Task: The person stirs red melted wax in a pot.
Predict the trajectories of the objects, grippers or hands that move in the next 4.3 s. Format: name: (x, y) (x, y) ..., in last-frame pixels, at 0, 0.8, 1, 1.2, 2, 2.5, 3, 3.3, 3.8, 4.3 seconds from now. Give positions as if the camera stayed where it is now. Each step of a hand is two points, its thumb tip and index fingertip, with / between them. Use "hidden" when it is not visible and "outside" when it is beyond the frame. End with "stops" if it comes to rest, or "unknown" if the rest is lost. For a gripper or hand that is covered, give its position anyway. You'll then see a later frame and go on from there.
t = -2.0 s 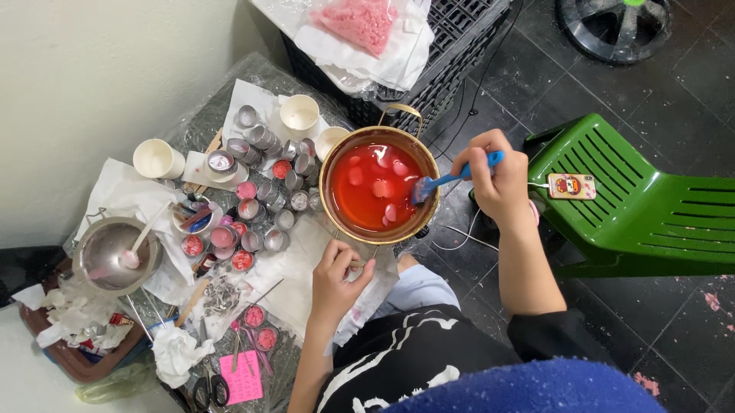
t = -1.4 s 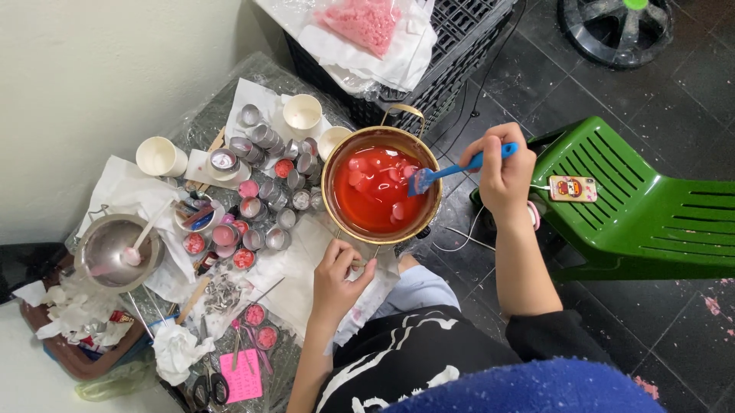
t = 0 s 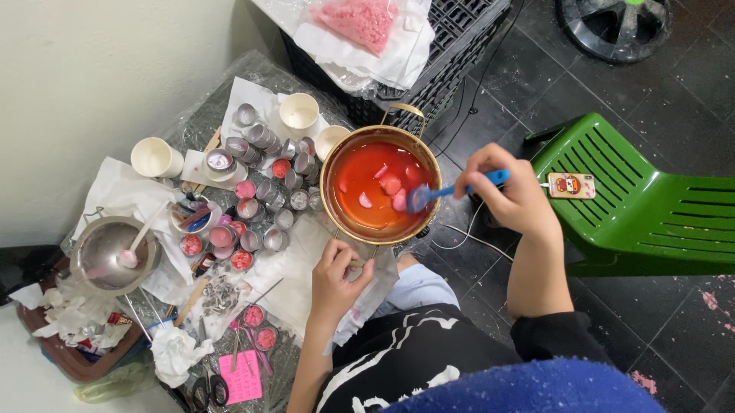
blue spatula: (456, 189) (432, 170) (421, 191) (436, 166) (419, 177) (441, 164) (425, 181) (421, 180) (429, 163) (438, 171)
right hand: (468, 175)/(470, 175) (453, 159)/(452, 168) (452, 165)/(452, 180) (465, 146)/(461, 162) (446, 159)/(446, 172) (477, 129)/(468, 151) (459, 146)/(455, 166) (450, 148)/(450, 166) (459, 137)/(459, 156) (471, 131)/(468, 156)

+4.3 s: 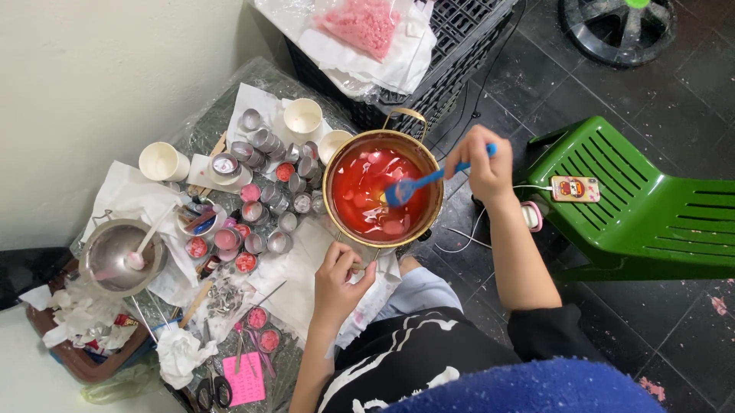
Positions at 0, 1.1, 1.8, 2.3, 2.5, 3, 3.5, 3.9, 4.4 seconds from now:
blue spatula: (440, 174) (412, 180) (438, 173) (419, 184) (431, 167) (438, 175) (422, 183) (440, 171) (452, 159)
right hand: (472, 134)/(469, 159) (439, 155)/(439, 170) (472, 138)/(467, 161) (453, 152)/(451, 171) (460, 145)/(456, 162) (475, 139)/(469, 160) (451, 147)/(453, 167) (477, 133)/(471, 155) (459, 147)/(478, 144)

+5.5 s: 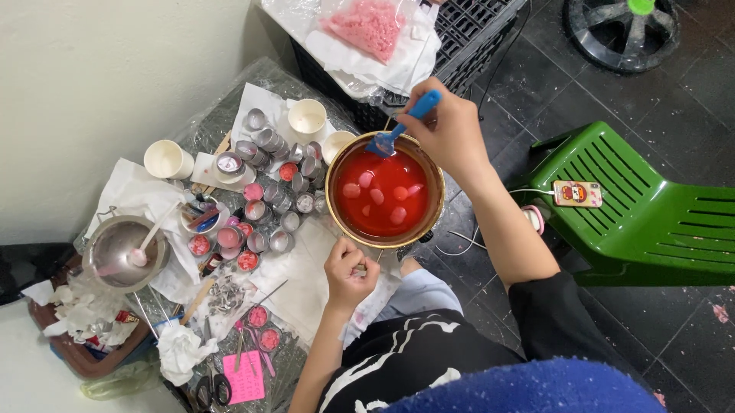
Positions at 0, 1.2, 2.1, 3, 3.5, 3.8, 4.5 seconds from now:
blue spatula: (403, 125) (372, 197) (416, 138) (429, 138) (432, 150) (439, 165) (426, 194)
left hand: (368, 258)/(357, 268) (365, 257)/(358, 260) (377, 262)/(362, 261) (380, 266)/(363, 262) stops
right hand: (400, 118)/(414, 106) (372, 204)/(371, 192) (425, 144)/(424, 138) (435, 138)/(433, 132) (429, 155)/(436, 144) (428, 159)/(440, 150) (423, 163)/(432, 171)

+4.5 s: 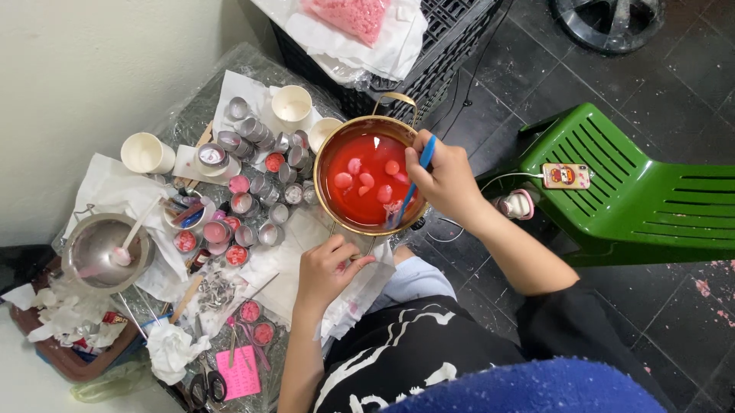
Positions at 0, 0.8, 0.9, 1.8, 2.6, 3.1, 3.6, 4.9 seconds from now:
blue spatula: (412, 185) (404, 191) (424, 196) (439, 172) (406, 180) (419, 161) (422, 168) (421, 155)
right hand: (408, 153)/(418, 161) (424, 189)/(426, 199) (446, 177)/(447, 197) (469, 143)/(460, 170) (426, 156)/(430, 179) (439, 142)/(437, 164) (445, 136)/(441, 163) (440, 133)/(429, 156)

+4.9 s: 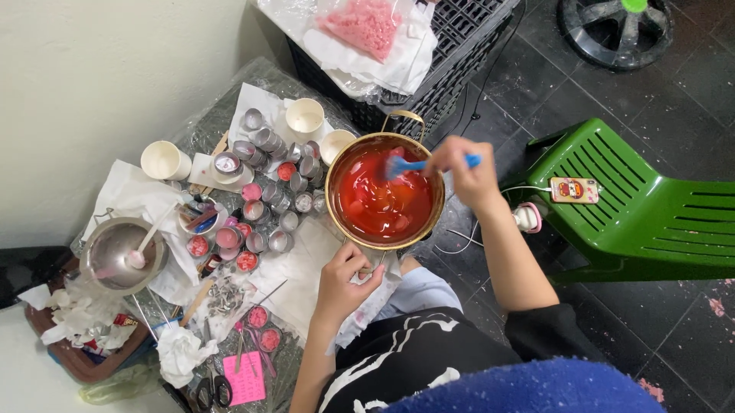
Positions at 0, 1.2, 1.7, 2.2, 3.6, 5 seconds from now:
blue spatula: (431, 165) (427, 169) (425, 184) (414, 177) (433, 168) (412, 178)
right hand: (450, 145)/(439, 167) (449, 138)/(443, 167) (444, 148)/(442, 175) (431, 155)/(435, 178) (453, 138)/(449, 164) (426, 158)/(430, 179)

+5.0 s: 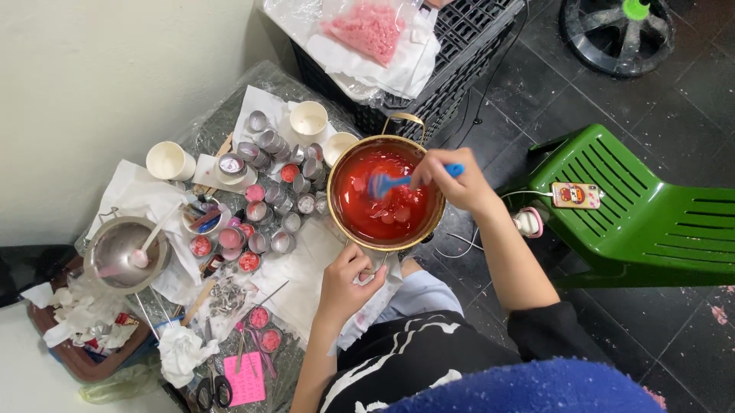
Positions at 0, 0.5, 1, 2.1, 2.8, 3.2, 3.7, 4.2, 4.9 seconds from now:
blue spatula: (415, 179) (442, 168) (418, 183) (439, 173) (428, 167) (417, 170) (430, 187) (424, 168) (427, 168)
right hand: (430, 160)/(432, 181) (462, 137)/(459, 164) (437, 156)/(431, 179) (461, 137)/(457, 166) (449, 142)/(442, 167) (434, 156)/(437, 175) (451, 150)/(448, 179) (441, 151)/(439, 171) (440, 151)/(440, 173)

